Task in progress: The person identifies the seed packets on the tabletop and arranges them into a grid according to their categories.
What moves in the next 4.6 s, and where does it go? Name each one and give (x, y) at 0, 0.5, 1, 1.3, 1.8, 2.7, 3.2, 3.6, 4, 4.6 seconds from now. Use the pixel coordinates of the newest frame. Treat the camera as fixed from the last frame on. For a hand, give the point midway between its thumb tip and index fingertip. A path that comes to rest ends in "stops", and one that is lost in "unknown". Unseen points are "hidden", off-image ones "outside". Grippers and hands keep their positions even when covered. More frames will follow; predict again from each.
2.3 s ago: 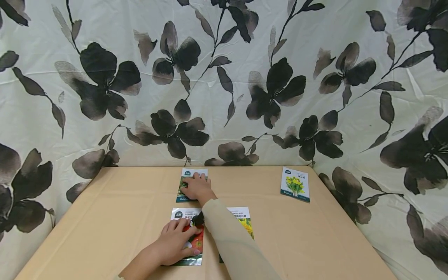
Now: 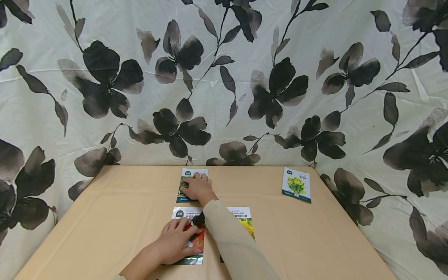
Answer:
right hand: (179, 185) (180, 185) (179, 184) (179, 185) (179, 185) (182, 183) (186, 183) (197, 180) (208, 178) (233, 179)

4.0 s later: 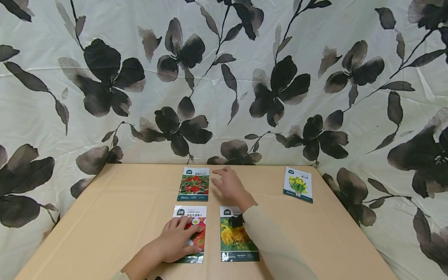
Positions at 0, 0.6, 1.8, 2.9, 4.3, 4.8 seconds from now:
right hand: (210, 176) (235, 177) (280, 181) (289, 181) (288, 183) (286, 185)

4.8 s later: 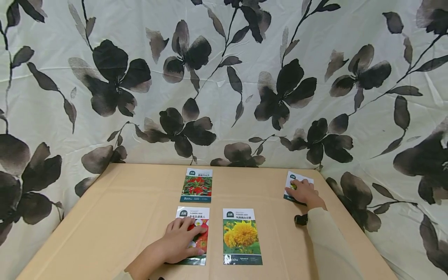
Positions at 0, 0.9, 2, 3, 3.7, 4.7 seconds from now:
white seed packet with yellow-flowering greens: (299, 189) (297, 190) (293, 191) (286, 192) (281, 192) (272, 192)
right hand: (289, 186) (287, 187) (282, 189) (274, 191) (269, 191) (261, 190)

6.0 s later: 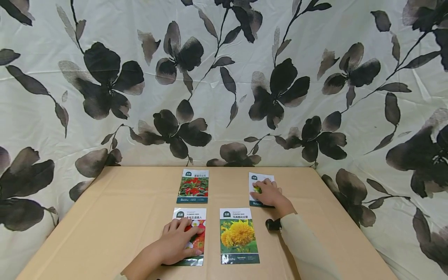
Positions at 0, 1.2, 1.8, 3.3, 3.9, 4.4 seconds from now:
white seed packet with yellow-flowering greens: (262, 190) (259, 190) (259, 188) (253, 192) (250, 191) (248, 191)
right hand: (251, 189) (247, 189) (247, 188) (240, 191) (238, 190) (236, 190)

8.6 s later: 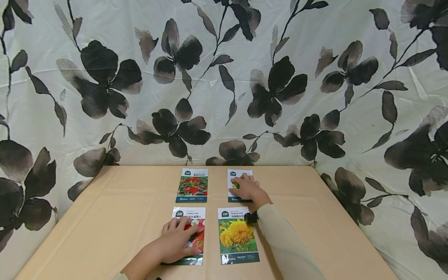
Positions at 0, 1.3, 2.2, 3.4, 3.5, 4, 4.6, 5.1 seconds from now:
white seed packet with yellow-flowering greens: (241, 186) (233, 185) stops
right hand: (229, 186) (221, 186) (217, 186) (218, 185) (219, 185) (221, 194) (221, 218) (220, 234)

